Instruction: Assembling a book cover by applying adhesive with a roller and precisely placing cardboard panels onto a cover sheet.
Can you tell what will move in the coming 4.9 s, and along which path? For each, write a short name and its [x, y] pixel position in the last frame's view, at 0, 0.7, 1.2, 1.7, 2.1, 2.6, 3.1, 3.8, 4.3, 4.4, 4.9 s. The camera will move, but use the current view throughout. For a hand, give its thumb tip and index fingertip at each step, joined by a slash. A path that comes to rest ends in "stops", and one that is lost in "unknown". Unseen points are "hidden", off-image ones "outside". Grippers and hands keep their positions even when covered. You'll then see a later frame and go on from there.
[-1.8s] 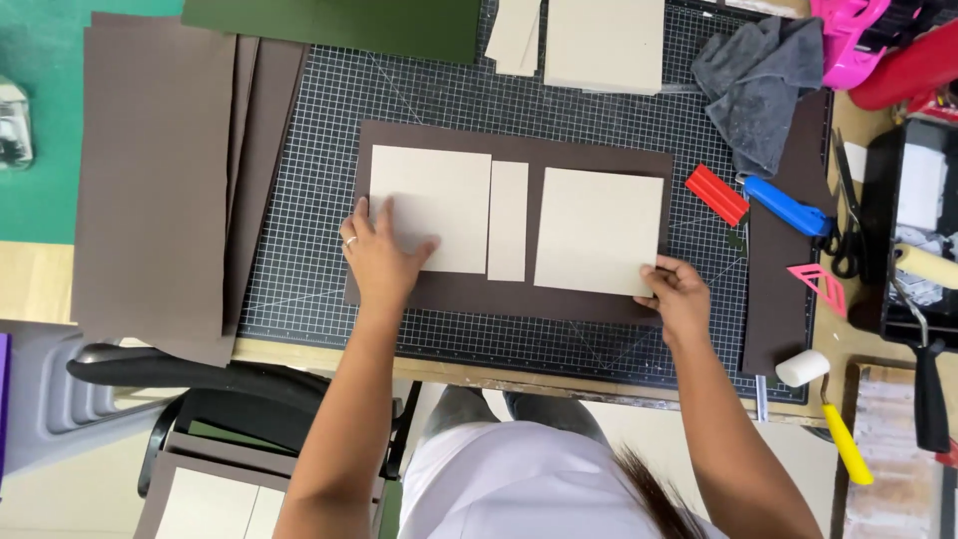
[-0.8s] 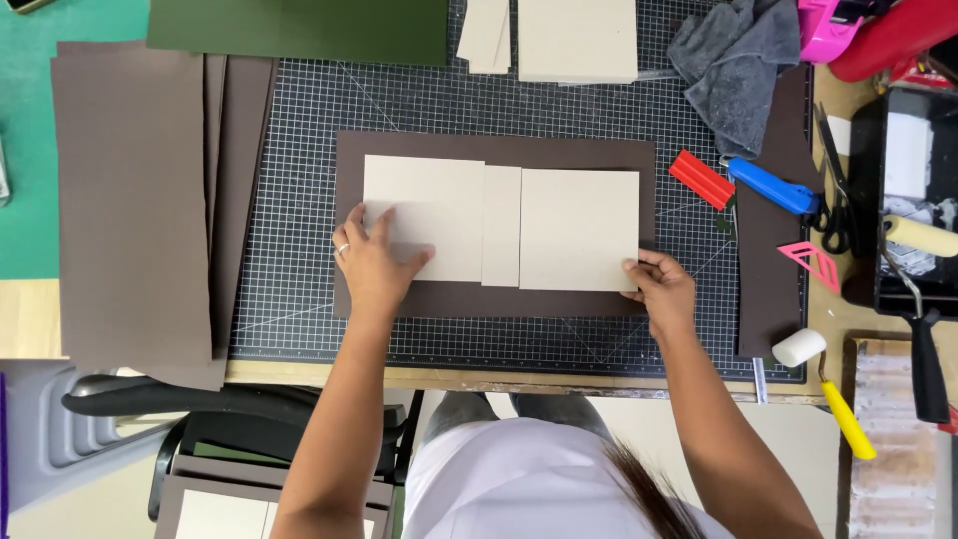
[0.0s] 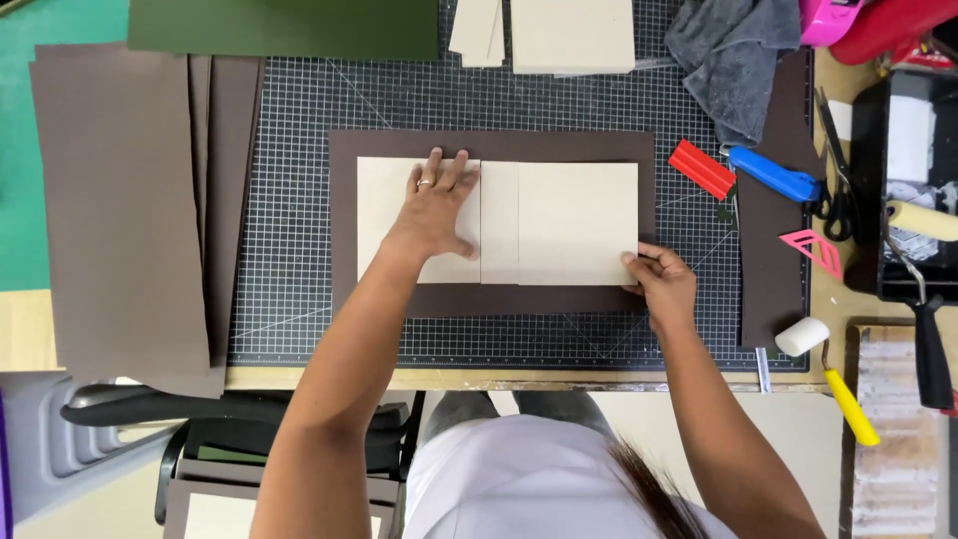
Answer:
cream roller with black handle: [918, 277] [918, 277] [918, 277] [919, 287] outside outside outside outside outside outside outside
left hand: [471, 260]/[476, 175] [407, 266]/[375, 224] [398, 262]/[370, 226] [779, 299]/[797, 282] [860, 300]/[881, 298] [870, 300]/[885, 299] [871, 300]/[884, 300] [884, 301]/[889, 301] [881, 303]/[892, 302] [882, 305]/[893, 304] [874, 306]/[883, 304]
right hand: [624, 259]/[635, 246] [622, 260]/[637, 243] [627, 265]/[645, 241] [891, 350]/[932, 318] outside outside outside outside outside outside outside

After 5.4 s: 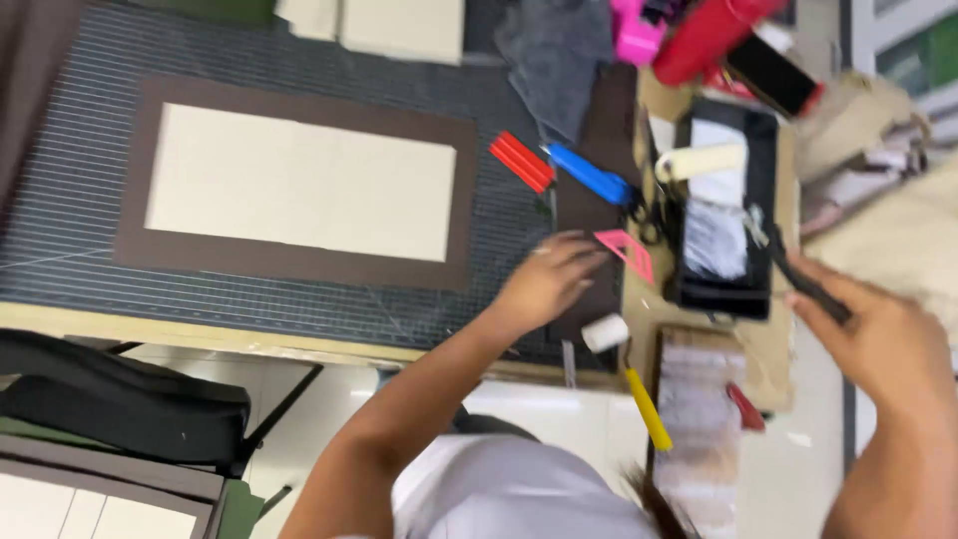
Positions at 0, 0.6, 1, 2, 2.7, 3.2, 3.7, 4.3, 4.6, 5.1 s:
cream roller with black handle: [756, 228] [488, 186] [496, 187] [511, 177] [468, 168] [279, 136] [247, 132] [411, 169] [374, 160] [247, 136]
left hand: [585, 277]/[594, 264] [335, 226]/[303, 199] [336, 225]/[308, 204] [343, 227]/[314, 205] stops
right hand: [791, 294]/[794, 250] [561, 202]/[534, 184] [572, 198]/[540, 180] [583, 186]/[554, 168] [537, 170]/[506, 157] [347, 140]/[329, 129] [316, 134]/[292, 124] [478, 175]/[452, 161] [441, 166]/[420, 155] [309, 140]/[293, 128]

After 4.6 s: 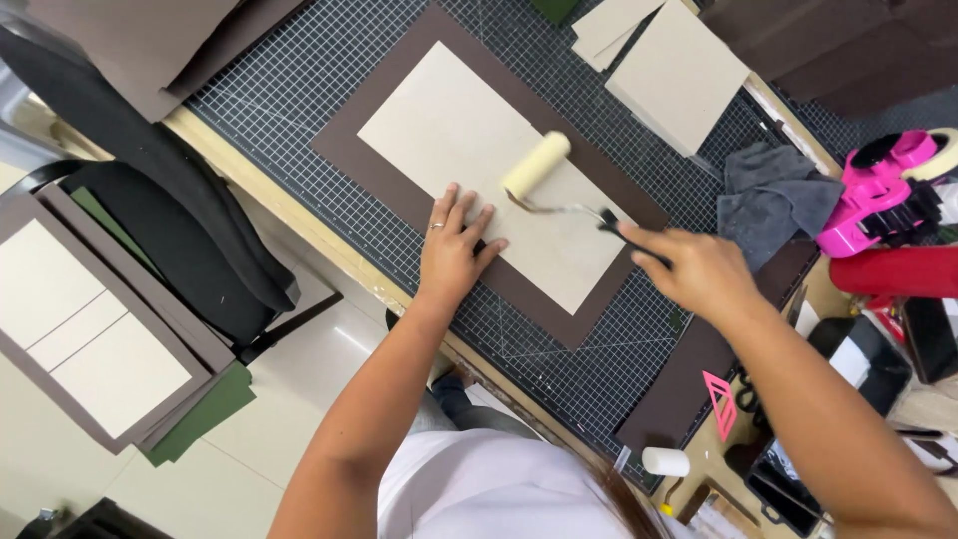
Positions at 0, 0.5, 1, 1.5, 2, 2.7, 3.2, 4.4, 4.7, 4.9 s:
cream roller with black handle: [584, 210] [504, 131] [483, 112] [595, 220] [565, 189] [671, 293] [671, 287] [648, 338] [648, 337] [610, 303]
right hand: [642, 254]/[627, 231] [556, 169]/[546, 148] [536, 150]/[529, 130] [652, 269]/[636, 240] [622, 238]/[605, 213] [732, 341]/[717, 309] [734, 341]/[715, 307] [712, 391]/[688, 356] [710, 388]/[688, 354] [671, 354]/[647, 322]

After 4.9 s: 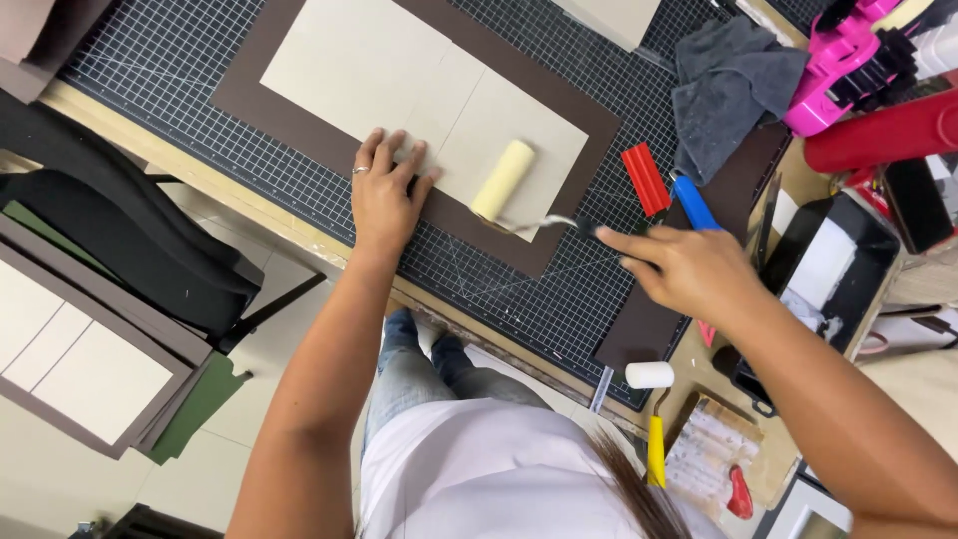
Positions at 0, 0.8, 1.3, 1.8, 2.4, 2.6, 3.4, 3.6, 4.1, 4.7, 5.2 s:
square cardboard panel: [356, 66] [356, 66] [356, 66] [356, 66] [356, 66] [356, 66] [369, 63] [383, 78] [388, 75] [400, 74] [386, 84]
cream roller with black handle: [561, 220] [501, 180] [426, 137] [420, 135] [333, 82] [328, 76] [338, 87] [355, 96] [361, 100] [376, 115] [363, 117]
left hand: [436, 170]/[421, 146] [342, 124]/[347, 83] [309, 98]/[283, 69] [266, 82]/[283, 88] [218, 67]/outside [210, 53]/outside [212, 65]/outside [210, 70]/outside [210, 70]/outside [205, 64]/outside [217, 6]/outside
right hand: [631, 263]/[602, 233] [572, 222]/[541, 189] [499, 180]/[470, 150] [493, 174]/[464, 145] [406, 116]/[379, 89] [401, 112]/[374, 85] [415, 126]/[382, 95] [432, 134]/[400, 104] [435, 143]/[406, 111] [440, 162]/[419, 138] [435, 162]/[405, 141]

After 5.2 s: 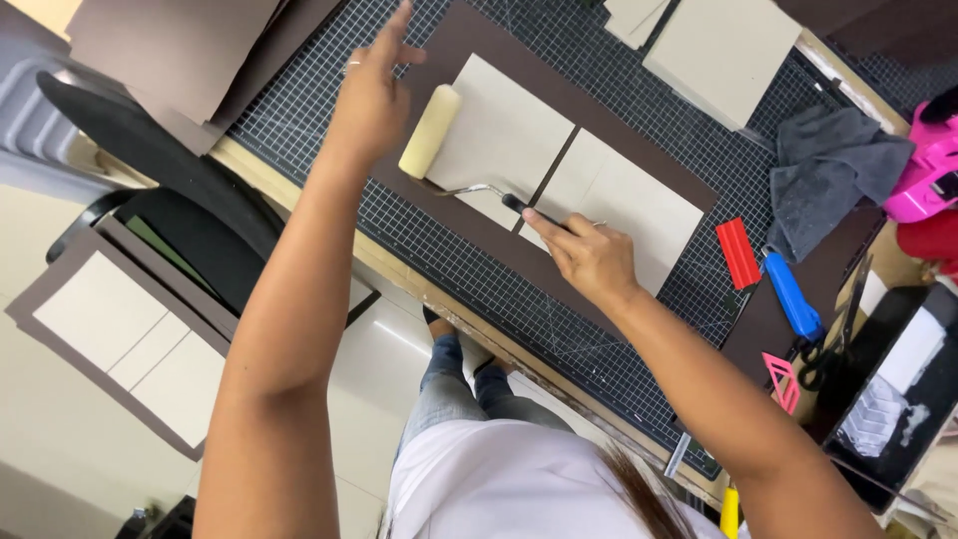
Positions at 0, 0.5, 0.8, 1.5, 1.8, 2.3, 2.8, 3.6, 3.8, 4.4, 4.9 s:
cream roller with black handle: [489, 187] [544, 220] [709, 340] outside outside outside outside outside [815, 361] [669, 275] [798, 297]
white bone folder: hidden hidden hidden hidden hidden hidden hidden [802, 147] [446, 47] [346, 87] [391, 69]
left hand: [384, 90]/[405, 7] outside outside outside [948, 282]/[929, 285] [948, 270]/[939, 276] [941, 289]/[931, 288] [746, 211]/[766, 158] [504, 127]/[500, 87] [338, 103]/[336, 126] [368, 95]/[368, 90]
right hand: [549, 231]/[529, 213] [580, 287]/[584, 262] [681, 410]/[720, 395] outside outside outside outside outside [789, 443]/[783, 433] [634, 350]/[667, 323] [713, 343]/[723, 346]

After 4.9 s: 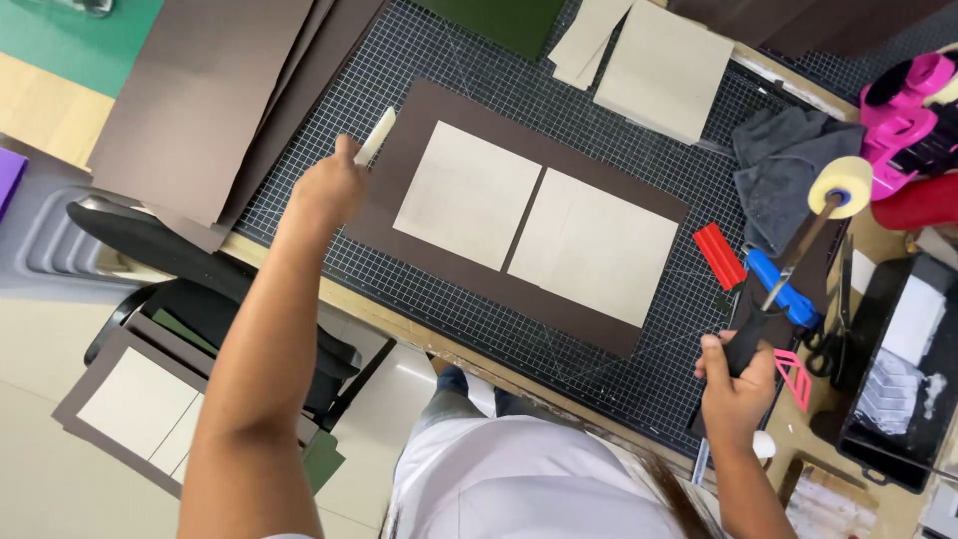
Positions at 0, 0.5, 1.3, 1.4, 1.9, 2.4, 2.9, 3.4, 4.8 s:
square cardboard panel: [467, 196] [474, 199] [482, 209] stops
cream roller with black handle: [781, 281] [749, 280] [560, 274] [556, 276] [538, 269] [485, 236] [481, 236] [481, 231] [594, 292]
white bone folder: [373, 142] [411, 180] hidden hidden hidden hidden hidden hidden hidden
left hand: [356, 169]/[356, 163] [384, 204]/[389, 202] [408, 173]/[424, 197] [424, 149]/[448, 174] [489, 123]/[487, 141] [486, 115]/[499, 144] [489, 121]/[497, 144] [497, 116]/[504, 143] [486, 142]/[478, 136]
right hand: [712, 338]/[722, 339] [699, 350]/[712, 344] [626, 313]/[605, 283] [623, 314]/[600, 285] [600, 303]/[575, 277] [541, 268]/[517, 245] [539, 266]/[515, 242] [533, 263]/[509, 238] [657, 326]/[630, 296]

